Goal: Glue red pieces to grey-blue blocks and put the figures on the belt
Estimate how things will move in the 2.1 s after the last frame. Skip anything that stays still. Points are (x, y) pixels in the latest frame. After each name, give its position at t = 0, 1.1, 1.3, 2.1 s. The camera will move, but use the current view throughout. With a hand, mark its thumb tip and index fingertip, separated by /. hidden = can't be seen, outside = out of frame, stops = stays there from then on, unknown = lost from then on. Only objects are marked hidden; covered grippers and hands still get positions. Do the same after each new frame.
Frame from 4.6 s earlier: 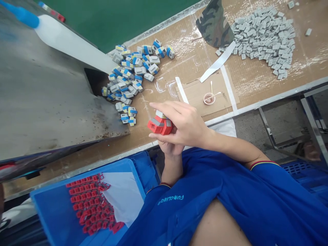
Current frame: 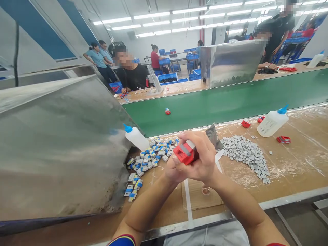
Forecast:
red toy figure with grey-blue block: (186, 152) (189, 145) stops
right hand: (173, 157)/(177, 139) (178, 152)/(182, 135) (178, 151)/(182, 135) (178, 157)/(182, 133)

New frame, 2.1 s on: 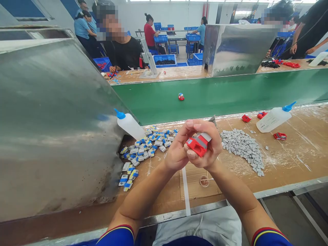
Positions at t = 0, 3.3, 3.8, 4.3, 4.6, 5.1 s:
red toy figure with grey-blue block: (199, 143) (189, 133) (190, 131) (191, 135) (182, 133) (189, 132)
right hand: (186, 153)/(193, 126) (178, 137)/(184, 113) (179, 137)/(185, 114) (179, 144)/(185, 116) (177, 152)/(182, 117) (179, 146)/(185, 115)

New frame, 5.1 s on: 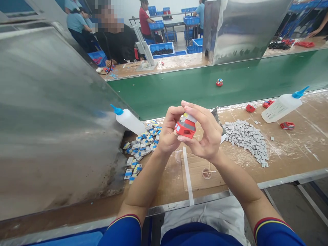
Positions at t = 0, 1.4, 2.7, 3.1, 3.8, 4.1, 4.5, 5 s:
red toy figure with grey-blue block: (186, 126) (190, 122) (187, 121) (183, 118) (174, 113) (175, 113) (176, 112) (185, 122)
left hand: (185, 130)/(181, 114) (186, 127)/(200, 117) (197, 138)/(187, 113) (185, 130)/(185, 110) (168, 110)/(196, 114) (165, 110)/(198, 112) (166, 109)/(198, 113) (194, 143)/(185, 112)
right hand: (176, 141)/(180, 107) (177, 130)/(185, 107) (189, 136)/(186, 112) (190, 135)/(187, 110) (194, 127)/(193, 111) (192, 127)/(192, 114) (194, 125)/(193, 111) (189, 139)/(187, 112)

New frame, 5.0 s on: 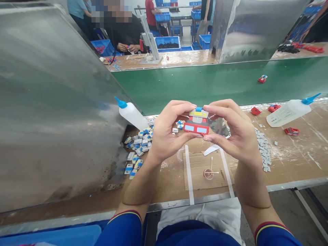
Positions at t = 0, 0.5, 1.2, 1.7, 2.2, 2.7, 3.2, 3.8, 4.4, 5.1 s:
red toy figure with grey-blue block: (197, 122) (197, 121) (195, 124) (193, 118) (205, 118) (214, 124) (210, 125) (208, 121) (200, 116) (200, 118)
left hand: (205, 144)/(197, 111) (201, 142)/(193, 108) (197, 137)/(194, 109) (187, 129)/(191, 105) (210, 119)/(219, 114) (210, 133)/(219, 135) (205, 128)/(208, 136) (200, 123)/(207, 120) (191, 112)/(204, 115) (188, 117)/(203, 119)
right hand: (201, 139)/(200, 111) (200, 139)/(196, 105) (200, 140)/(197, 108) (196, 138)/(201, 101) (190, 128)/(207, 92) (195, 127)/(207, 109) (191, 127)/(204, 111) (192, 124)/(201, 104) (205, 122)/(202, 102) (201, 124)/(202, 111)

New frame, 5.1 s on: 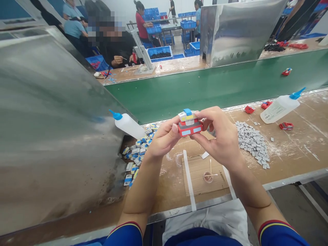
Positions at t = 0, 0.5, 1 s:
red toy figure with grey-blue block: (189, 123) (181, 103) (178, 97)
left hand: (177, 123)/(194, 123) (183, 100)/(180, 104) (186, 91)/(179, 93)
right hand: (192, 129)/(190, 117) (220, 113)/(221, 125) (243, 111)/(235, 119)

